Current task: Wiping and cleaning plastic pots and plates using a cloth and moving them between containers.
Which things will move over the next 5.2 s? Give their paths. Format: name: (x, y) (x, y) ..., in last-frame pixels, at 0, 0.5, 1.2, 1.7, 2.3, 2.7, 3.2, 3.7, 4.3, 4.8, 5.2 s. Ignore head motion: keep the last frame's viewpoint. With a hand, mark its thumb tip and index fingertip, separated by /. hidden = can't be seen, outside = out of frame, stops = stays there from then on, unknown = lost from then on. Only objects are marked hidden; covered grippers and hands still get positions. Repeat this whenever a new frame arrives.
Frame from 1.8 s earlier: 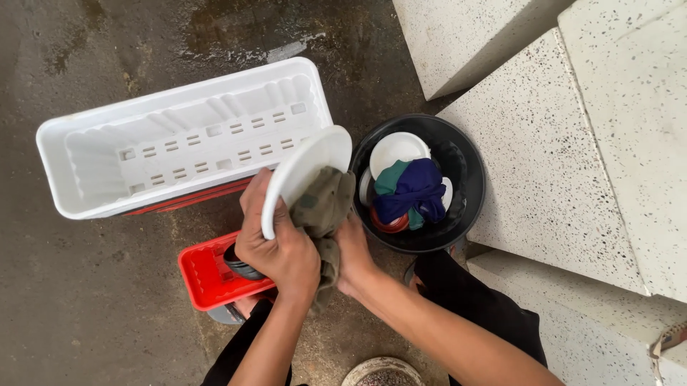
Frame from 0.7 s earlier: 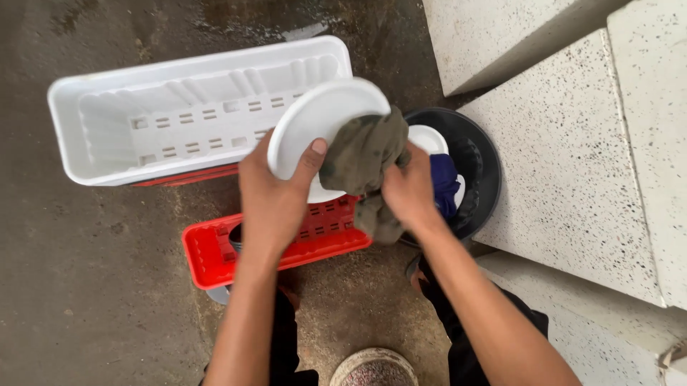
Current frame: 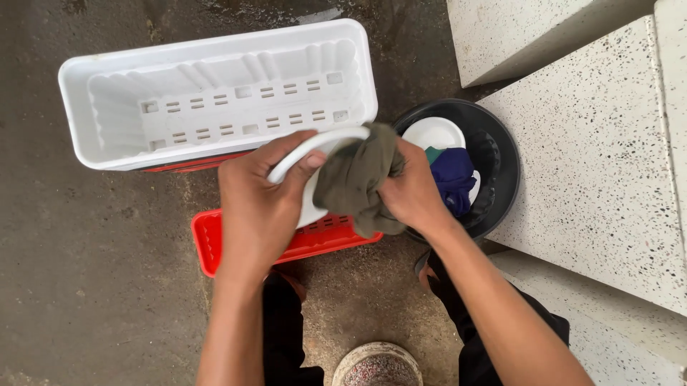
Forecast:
white plastic plate: (320, 172) (329, 107) (370, 101) (351, 141) (334, 149) (319, 132) (312, 172) (322, 172) (336, 176) (342, 168) (358, 175)
olive green cloth: (360, 180) (355, 167) (396, 154) (380, 155) (375, 160) (346, 202) (382, 210) (373, 218) (394, 202) (354, 214) (386, 181)
left hand: (322, 155)/(318, 136) (301, 132)/(301, 131) (342, 121)/(338, 93) (276, 137)/(306, 117) (301, 135)/(312, 132) (240, 144)/(284, 118) (232, 156)/(264, 89) (270, 145)/(331, 97) (285, 141)/(361, 120) (315, 139)/(362, 128) (341, 145)/(387, 139)
right hand: (352, 144)/(365, 170) (358, 151)/(344, 154) (394, 138)/(378, 149) (372, 151)/(360, 156) (389, 147)/(374, 165) (356, 178)/(356, 160) (387, 185)/(374, 165) (386, 205)/(380, 171) (414, 184)/(402, 160) (351, 238)/(348, 228) (382, 190)/(381, 189)

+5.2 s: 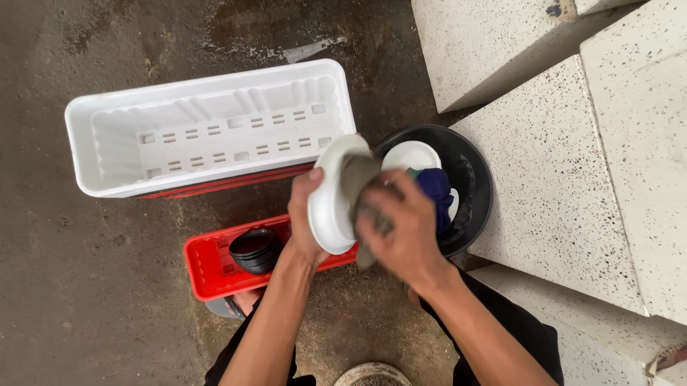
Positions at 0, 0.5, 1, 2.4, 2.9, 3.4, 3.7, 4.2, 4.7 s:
white plastic plate: (338, 194) (345, 209) (297, 197) (259, 200) (248, 195) (281, 217) (317, 244) (309, 240) (309, 240)
olive green cloth: (363, 198) (374, 205) (384, 185) (365, 248) (285, 274) (320, 283) (340, 293) (321, 264) (282, 144)
left hand: (321, 168)/(364, 162) (348, 182)/(374, 193) (255, 164)/(325, 138) (191, 170)/(266, 148) (195, 218)/(199, 209) (235, 243)/(234, 241) (232, 242)/(239, 239) (308, 237)/(291, 231) (281, 144)/(244, 130)
right hand: (360, 207)/(359, 206) (369, 214)/(375, 178) (391, 179)/(386, 160) (312, 277)/(318, 219) (270, 221)/(283, 246) (307, 232)/(309, 251) (325, 263)/(334, 271) (327, 222)/(331, 233) (375, 198)/(394, 162)

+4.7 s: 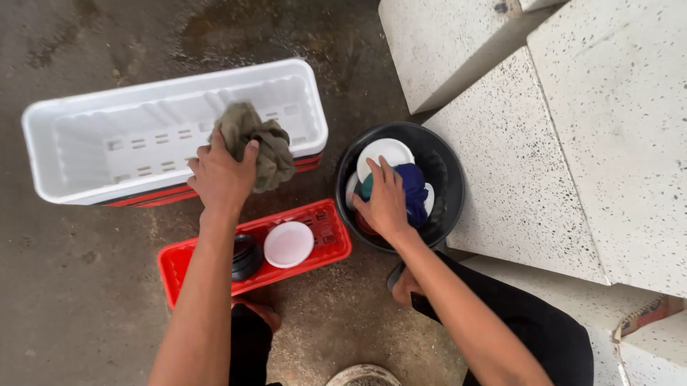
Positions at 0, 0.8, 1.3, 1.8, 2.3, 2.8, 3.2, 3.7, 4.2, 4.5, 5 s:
navy and teal cloth: (406, 193) (460, 197) (465, 178) (470, 173) (481, 168) (496, 149) (443, 151) (445, 149) (425, 162) (419, 155) (433, 147)
white plastic plate: (384, 160) (384, 160) (383, 168) (389, 168) (411, 166) (460, 171) (455, 159) (486, 149) (480, 168) (477, 153) (482, 153)
left hand: (254, 145)/(216, 133) (358, 188)/(353, 187) (349, 182)/(343, 184) (354, 179)/(348, 183) (366, 165)/(360, 163) (380, 162)/(375, 168) (425, 179)/(419, 157) (438, 200)/(441, 168) (410, 208)/(418, 168) (413, 199)/(421, 157) (410, 194)/(415, 146)
right hand: (352, 195)/(368, 159) (479, 193)/(480, 189) (490, 171)/(494, 170) (498, 164)/(498, 164) (518, 161)/(519, 158) (532, 155)/(564, 125) (485, 146)/(498, 112) (441, 148)/(464, 123) (426, 164)/(434, 143) (411, 161)/(417, 135) (441, 154)/(449, 109)

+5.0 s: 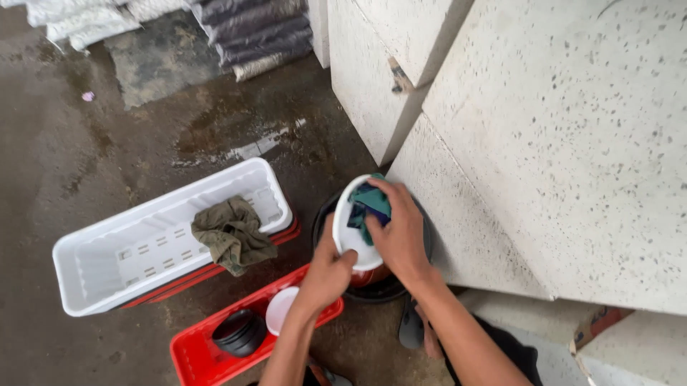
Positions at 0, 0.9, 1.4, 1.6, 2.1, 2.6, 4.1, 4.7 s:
navy and teal cloth: (369, 208) (365, 211) (375, 210) (388, 211) (400, 220) (412, 202) (404, 212) (407, 207)
white plastic plate: (362, 223) (359, 239) (360, 196) (360, 206) (376, 207) (371, 212) (378, 190) (373, 195)
left hand: (352, 253)/(352, 211) (335, 253)/(353, 226) (344, 235)/(343, 201) (344, 226)/(340, 207) (344, 211)/(362, 203) (344, 205)/(354, 197) (348, 183)/(352, 175) (351, 193)/(355, 192)
right hand: (373, 214)/(367, 180) (372, 223)/(364, 187) (373, 202)/(369, 206) (386, 204)/(389, 196) (398, 210)/(394, 208) (401, 199)/(402, 194) (394, 206)/(390, 198) (395, 206)/(392, 201)

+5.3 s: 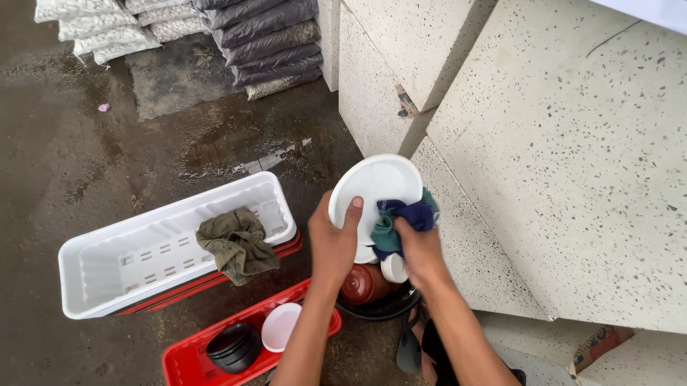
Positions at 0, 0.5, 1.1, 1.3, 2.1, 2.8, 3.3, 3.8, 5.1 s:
navy and teal cloth: (404, 222) (401, 224) (404, 222) (399, 225) (395, 222) (392, 216) (383, 224) (395, 228) (352, 245)
white plastic plate: (376, 200) (371, 204) (365, 215) (379, 187) (360, 216) (360, 189) (366, 185) (346, 200) (352, 225)
left hand: (358, 194)/(358, 190) (350, 193)/(343, 184) (349, 198)/(341, 182) (332, 191)/(347, 178) (344, 191)/(341, 185) (321, 184)/(339, 174) (327, 195)/(346, 190) (331, 187)/(318, 179) (335, 202)/(372, 214)
right hand: (382, 217)/(382, 216) (380, 221)/(383, 221) (390, 214)/(400, 212) (383, 213)/(385, 218) (382, 222)/(384, 230) (372, 207)/(379, 209) (360, 215)/(359, 224) (378, 217)/(393, 199) (335, 275)/(335, 265)

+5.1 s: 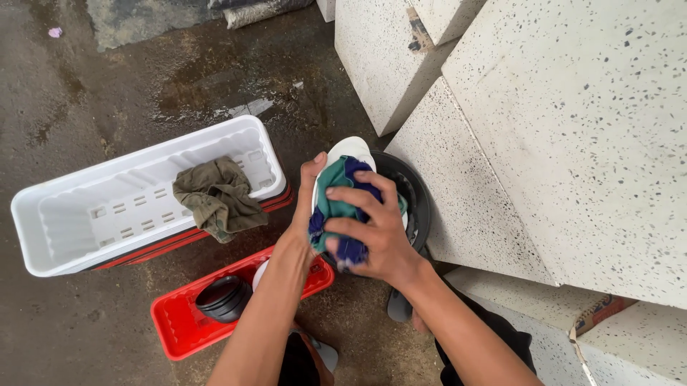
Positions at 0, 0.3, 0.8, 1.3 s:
navy and teal cloth: (346, 206) (375, 187) (335, 204) (342, 205)
white plastic plate: (346, 182) (348, 205) (302, 173) (320, 174)
left hand: (326, 155)/(369, 169) (345, 171)/(377, 187) (252, 138)/(325, 127) (281, 150)/(342, 162)
right hand: (325, 241)/(326, 228) (381, 161)/(371, 162) (321, 238)/(318, 229) (336, 224)/(318, 229)

